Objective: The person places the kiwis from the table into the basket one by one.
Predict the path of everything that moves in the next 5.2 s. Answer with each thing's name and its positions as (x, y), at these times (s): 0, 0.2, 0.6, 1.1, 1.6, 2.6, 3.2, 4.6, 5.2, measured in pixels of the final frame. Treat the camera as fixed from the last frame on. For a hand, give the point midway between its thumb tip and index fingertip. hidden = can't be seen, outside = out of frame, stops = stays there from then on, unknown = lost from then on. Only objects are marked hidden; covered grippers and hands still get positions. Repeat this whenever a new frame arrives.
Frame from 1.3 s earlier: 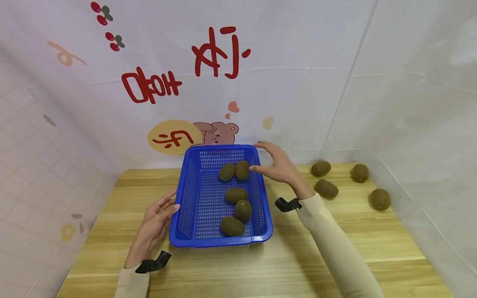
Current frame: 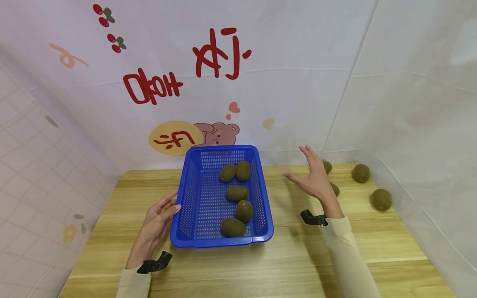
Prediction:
brown kiwi: (335, 190) (335, 190) (335, 190) (335, 190) (328, 188) (323, 185) (311, 180) (276, 167) (263, 162)
right hand: (294, 161) (301, 161) (318, 166) (327, 175) (329, 186) (324, 184) (311, 179) (277, 167) (261, 162)

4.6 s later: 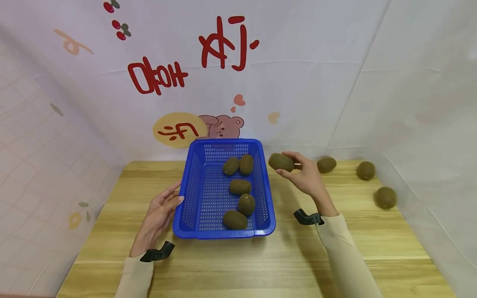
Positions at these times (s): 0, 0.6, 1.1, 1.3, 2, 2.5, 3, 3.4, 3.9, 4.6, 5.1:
brown kiwi: (281, 162) (267, 157) (256, 156) (251, 157) (244, 177) stops
right hand: (281, 162) (266, 157) (253, 156) (249, 157) (262, 155) (279, 153) (297, 151) (311, 151) (323, 153) (328, 159) (328, 162)

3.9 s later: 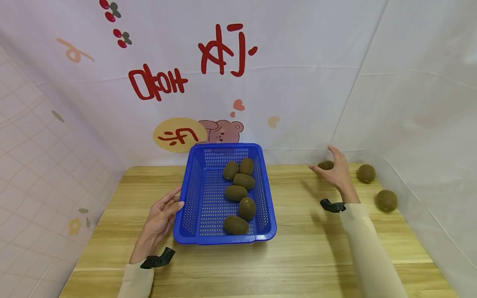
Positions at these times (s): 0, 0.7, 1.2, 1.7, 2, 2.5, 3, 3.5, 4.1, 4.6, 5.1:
brown kiwi: (326, 166) (326, 166) (326, 168) (325, 167) (324, 166) (320, 166) (312, 167) (303, 167) (288, 166) (272, 168) (252, 175)
right hand: (322, 156) (328, 162) (327, 165) (325, 164) (324, 163) (321, 164) (313, 165) (303, 166) (287, 166) (270, 169) (251, 176)

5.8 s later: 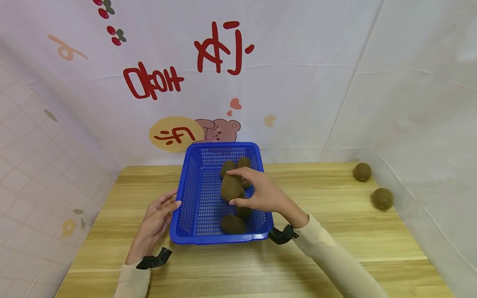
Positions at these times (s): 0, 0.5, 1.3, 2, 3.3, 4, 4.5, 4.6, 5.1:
brown kiwi: (232, 188) (213, 205) stops
right hand: (229, 189) (237, 186) (270, 174) (299, 168) unknown

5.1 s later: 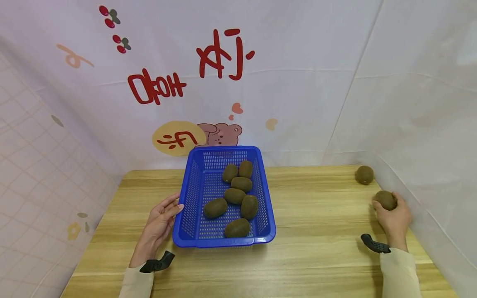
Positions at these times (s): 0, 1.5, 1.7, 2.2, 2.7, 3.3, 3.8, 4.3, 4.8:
brown kiwi: (385, 200) (356, 181) (351, 179) (340, 176) (326, 173) (308, 171) (287, 171) (267, 174) (248, 183)
right hand: (390, 198) (358, 177) (353, 176) (340, 175) (326, 172) (308, 171) (286, 172) (264, 176) (245, 185)

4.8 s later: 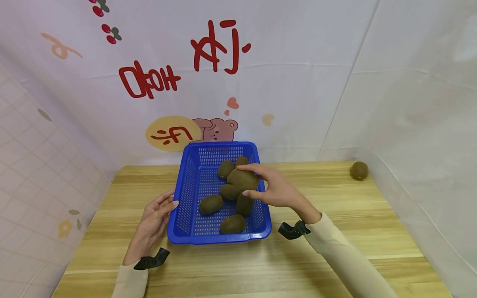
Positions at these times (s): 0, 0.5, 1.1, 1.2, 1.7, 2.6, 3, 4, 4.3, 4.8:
brown kiwi: (244, 180) (224, 204) stops
right hand: (241, 182) (231, 191) (250, 176) (254, 174) (281, 160) (324, 150) (340, 150) (361, 159) (362, 163) (364, 168)

